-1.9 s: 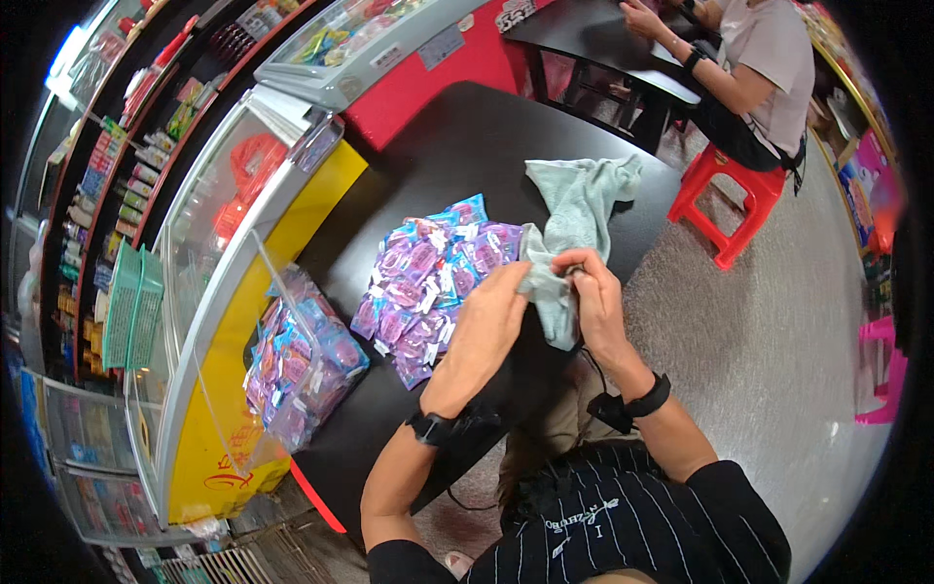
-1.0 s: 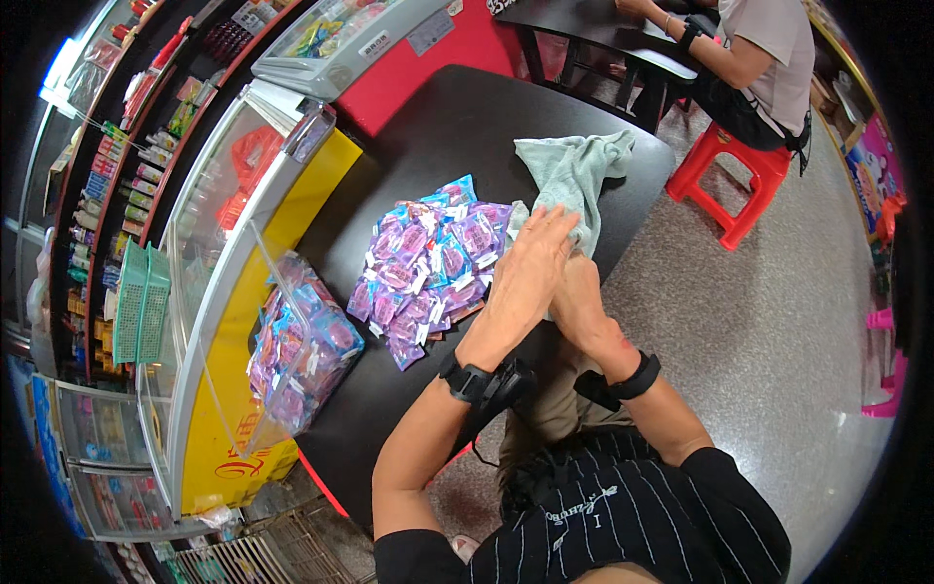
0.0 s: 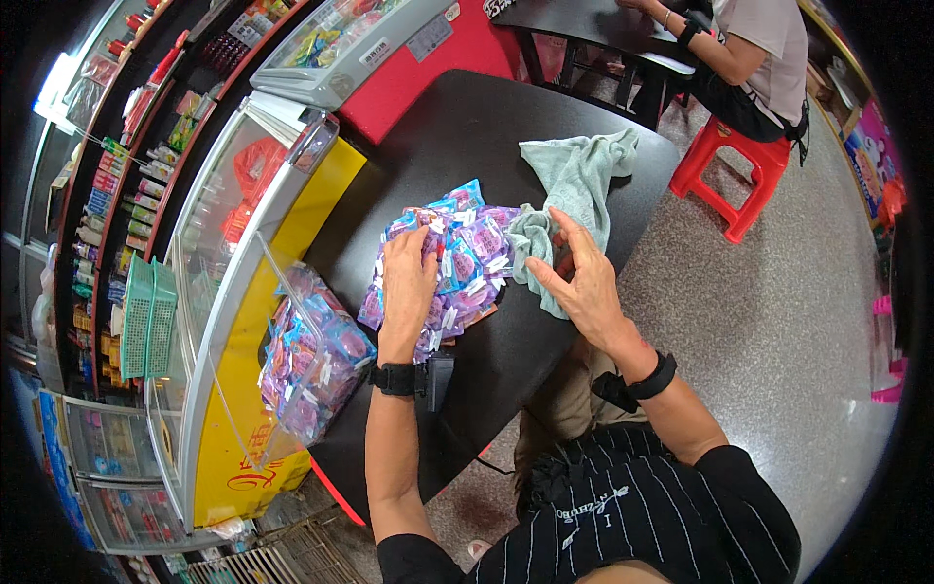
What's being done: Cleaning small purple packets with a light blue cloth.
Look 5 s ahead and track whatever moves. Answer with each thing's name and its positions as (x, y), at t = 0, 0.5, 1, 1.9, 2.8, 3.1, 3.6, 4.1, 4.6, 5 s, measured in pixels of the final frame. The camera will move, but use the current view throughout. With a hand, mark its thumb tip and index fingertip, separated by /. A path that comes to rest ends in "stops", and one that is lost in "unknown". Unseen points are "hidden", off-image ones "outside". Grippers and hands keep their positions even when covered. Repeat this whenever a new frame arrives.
light blue cloth: (575, 197) (571, 201) (571, 204) (572, 220) (575, 201) (563, 216) (565, 214) (564, 212) (562, 209) (573, 202)
small purple packet: hidden (409, 240) (415, 260) (510, 263) (528, 289) (519, 303) (517, 306) (512, 298) (515, 299) (491, 290)
left hand: (433, 256)/(424, 229) (429, 253)/(425, 235) (427, 253)/(428, 255) (513, 304)/(510, 263) (515, 298)/(518, 269) (522, 296)/(513, 263) (496, 281)/(526, 266) (487, 283)/(517, 256) (495, 284)/(520, 256) (481, 283)/(493, 254)
right hand: (531, 264)/(553, 217) (531, 266)/(538, 237) (542, 260)/(545, 248) (533, 302)/(524, 283) (560, 261)/(562, 247) (538, 310)/(538, 285) (546, 295)/(545, 276) (522, 300)/(524, 280) (521, 288)/(524, 269) (562, 251)/(571, 239)

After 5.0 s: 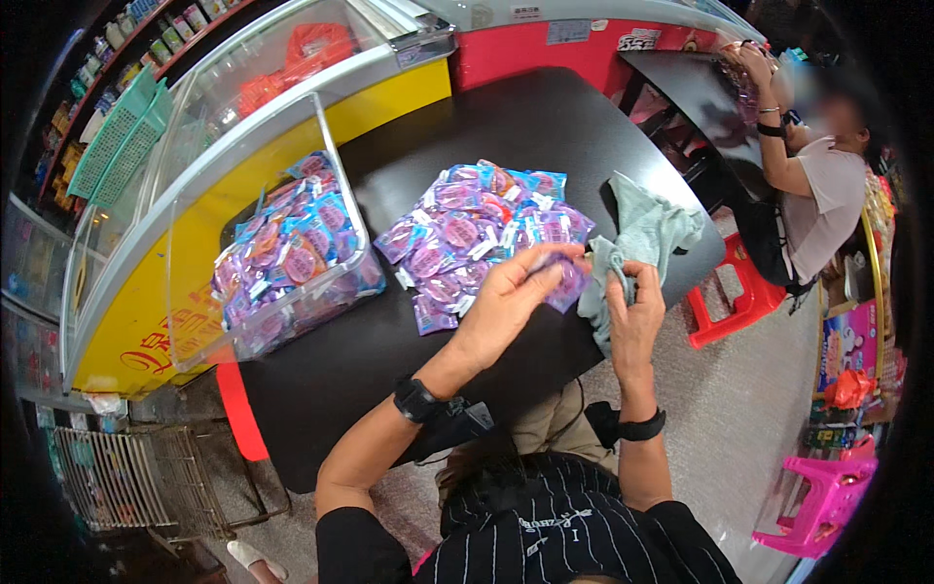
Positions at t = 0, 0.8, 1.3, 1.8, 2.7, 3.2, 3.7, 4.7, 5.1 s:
light blue cloth: (638, 242) (638, 242) (638, 242) (637, 245) (634, 262) (635, 261) (637, 259) (640, 254) (640, 250)
small purple packet: hidden hidden (459, 227) (463, 229) hidden hidden (537, 296) (557, 290) (564, 264)
left hand: (559, 269)/(576, 248) (446, 219)/(444, 179) (471, 246)/(456, 200) (476, 230)/(462, 220) (534, 260)/(568, 256) (535, 258)/(571, 251) (533, 262)/(566, 257) (536, 264)/(569, 265) (538, 263)/(561, 241)
right hand: (613, 277)/(625, 271) (612, 276)/(623, 271) (614, 277)/(624, 271) (613, 276)/(622, 272) (548, 316)/(559, 295) (550, 307)/(562, 291) (553, 303)/(566, 287) (585, 293)/(589, 285) (578, 313)/(589, 295)

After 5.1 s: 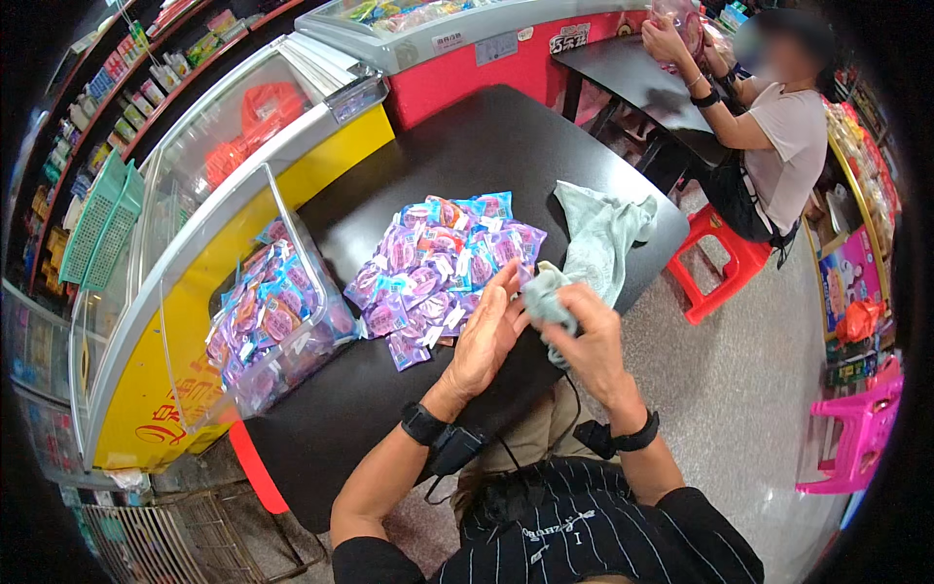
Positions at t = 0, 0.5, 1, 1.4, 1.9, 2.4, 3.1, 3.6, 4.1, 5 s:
small purple packet: (522, 280) (526, 321) (521, 308) (532, 312) (211, 258) hidden hidden hidden hidden hidden
small purple packet: hidden hidden hidden hidden hidden hidden (376, 267) (384, 270) (457, 271) (489, 295)
left hand: (495, 285)/(517, 259) (513, 297)/(532, 277) (499, 286)/(527, 268) (537, 313)/(546, 282) (180, 263)/(169, 231) (252, 261)/(246, 227) (386, 282)/(365, 254) (389, 274)/(375, 260) (432, 248)/(446, 241) (478, 271)/(516, 263)
right hand: (545, 324)/(551, 305) (542, 309)/(547, 287) (547, 302)/(552, 284) (566, 281)/(573, 266) (588, 275)/(595, 267) (590, 273)/(599, 266) (588, 271)/(598, 263) (589, 272)/(597, 263) (589, 275)/(597, 263) (515, 316)/(514, 300)

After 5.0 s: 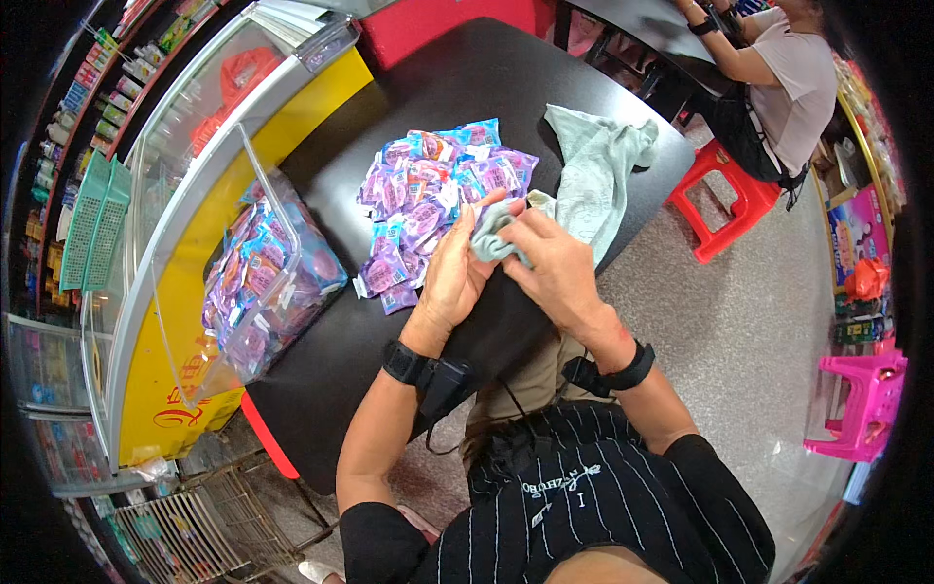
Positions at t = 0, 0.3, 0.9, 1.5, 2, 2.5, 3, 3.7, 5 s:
small purple packet: (477, 230) (488, 237) (495, 246) (499, 223) (511, 216) (478, 224) (179, 280) hidden hidden
left hand: (463, 204)/(504, 194) (452, 204)/(490, 188) (465, 209)/(503, 194) (460, 202)/(511, 194) (477, 209)/(519, 194) (426, 183)/(484, 173) (136, 292)/(136, 265) (322, 237)/(314, 170) (442, 207)/(452, 199)
right hand: (506, 251)/(503, 232) (511, 232)/(512, 213) (520, 240)/(521, 213) (523, 263)/(518, 241) (515, 247)/(520, 224) (555, 208)/(566, 196) (554, 208)/(566, 194) (560, 209)/(573, 195) (554, 217)/(567, 207)

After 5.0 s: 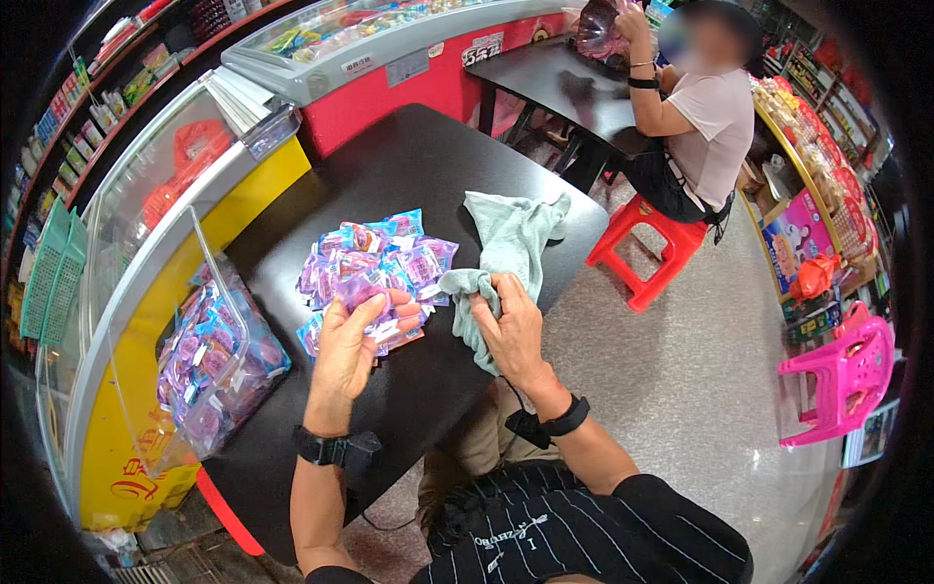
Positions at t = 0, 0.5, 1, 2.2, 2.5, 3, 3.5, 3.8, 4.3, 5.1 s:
small purple packet: (366, 302) hidden hidden (444, 301) (440, 304) (432, 310) (429, 334) (436, 321) (374, 295) hidden
left hand: (374, 294)/(384, 286) (429, 335)/(434, 306) (425, 336)/(425, 293) (423, 317)/(434, 308) (394, 302)/(432, 303) (399, 301)/(433, 282) (411, 304)/(439, 284) (408, 301)/(444, 287) (354, 282)/(366, 247) (179, 287)/(173, 246)
right hand: (478, 296)/(490, 285) (441, 323)/(441, 301) (431, 325)/(432, 305) (480, 300)/(481, 281) (466, 326)/(463, 300) (440, 350)/(432, 326) (444, 321)/(452, 302) (438, 330)/(440, 311) (494, 271)/(500, 264) (490, 274)/(500, 266)

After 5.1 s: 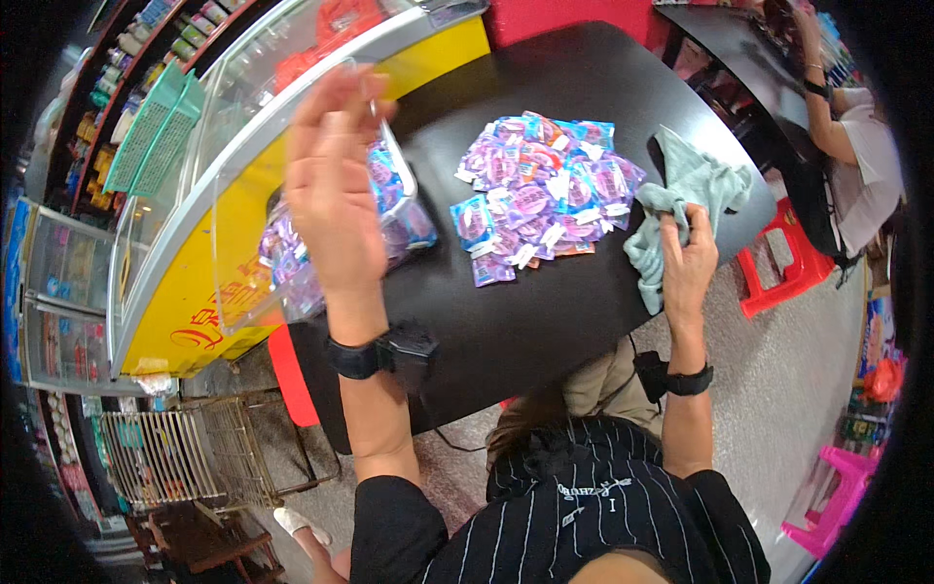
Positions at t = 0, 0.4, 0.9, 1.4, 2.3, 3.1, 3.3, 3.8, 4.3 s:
light blue cloth: (680, 194) (682, 195) (684, 196) (693, 207) (700, 198) (698, 203) (697, 197) (696, 219) (694, 216)
small purple and blue packet: hidden hidden hidden (593, 204) (613, 214) (618, 215) (626, 204) (614, 200) (602, 233)
left hand: (342, 118)/(342, 74) (549, 231)/(548, 182) (521, 190)/(526, 172) (592, 168)/(609, 162) (611, 196)/(625, 182) (616, 204)/(618, 191) (615, 196)/(617, 184) (581, 175)/(622, 170) (591, 175)/(636, 174)
right hand: (669, 216)/(679, 212) (667, 218)/(677, 217) (662, 213)/(670, 209) (632, 223)/(645, 207) (643, 214)/(654, 196) (643, 220)/(653, 214) (659, 210)/(664, 203) (614, 252)/(624, 228) (624, 236)/(633, 220)

